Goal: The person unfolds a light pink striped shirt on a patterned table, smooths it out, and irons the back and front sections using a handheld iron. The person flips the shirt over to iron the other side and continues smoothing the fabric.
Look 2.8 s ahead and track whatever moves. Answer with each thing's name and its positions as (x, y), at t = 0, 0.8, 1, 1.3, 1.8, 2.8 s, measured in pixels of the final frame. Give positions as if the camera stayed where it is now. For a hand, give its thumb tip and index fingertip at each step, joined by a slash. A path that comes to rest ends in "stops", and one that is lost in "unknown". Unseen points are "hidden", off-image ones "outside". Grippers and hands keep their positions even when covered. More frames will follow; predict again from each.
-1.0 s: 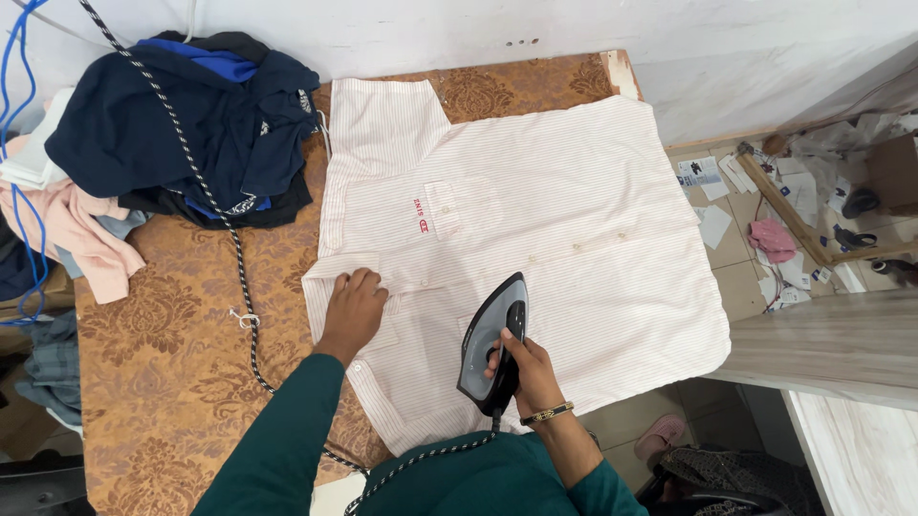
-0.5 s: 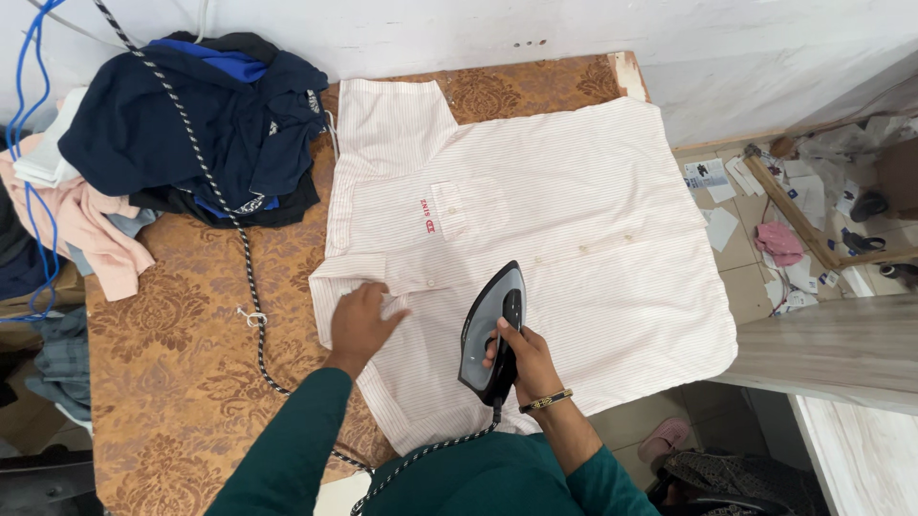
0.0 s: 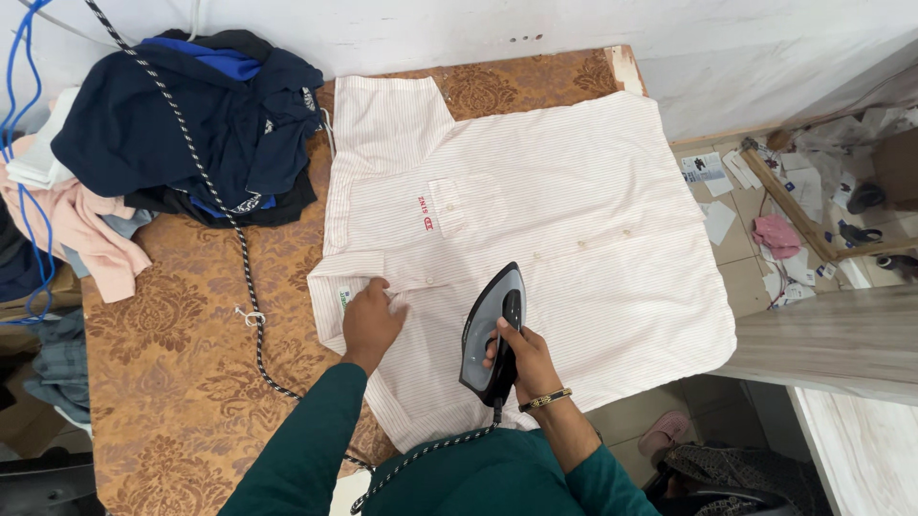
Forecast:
black and grey clothes iron: (492, 333) (469, 330) (469, 332) (466, 334) (465, 335) (419, 313)
left hand: (400, 308)/(386, 286) (375, 291)/(386, 252) (377, 289)/(383, 263) (374, 293)/(375, 297) (368, 306)/(375, 300) (379, 327)/(357, 301)
right hand: (500, 320)/(492, 337) (467, 312)/(466, 329) (464, 315)/(464, 334) (459, 317)/(460, 335) (450, 335)/(461, 339) (400, 309)/(414, 311)

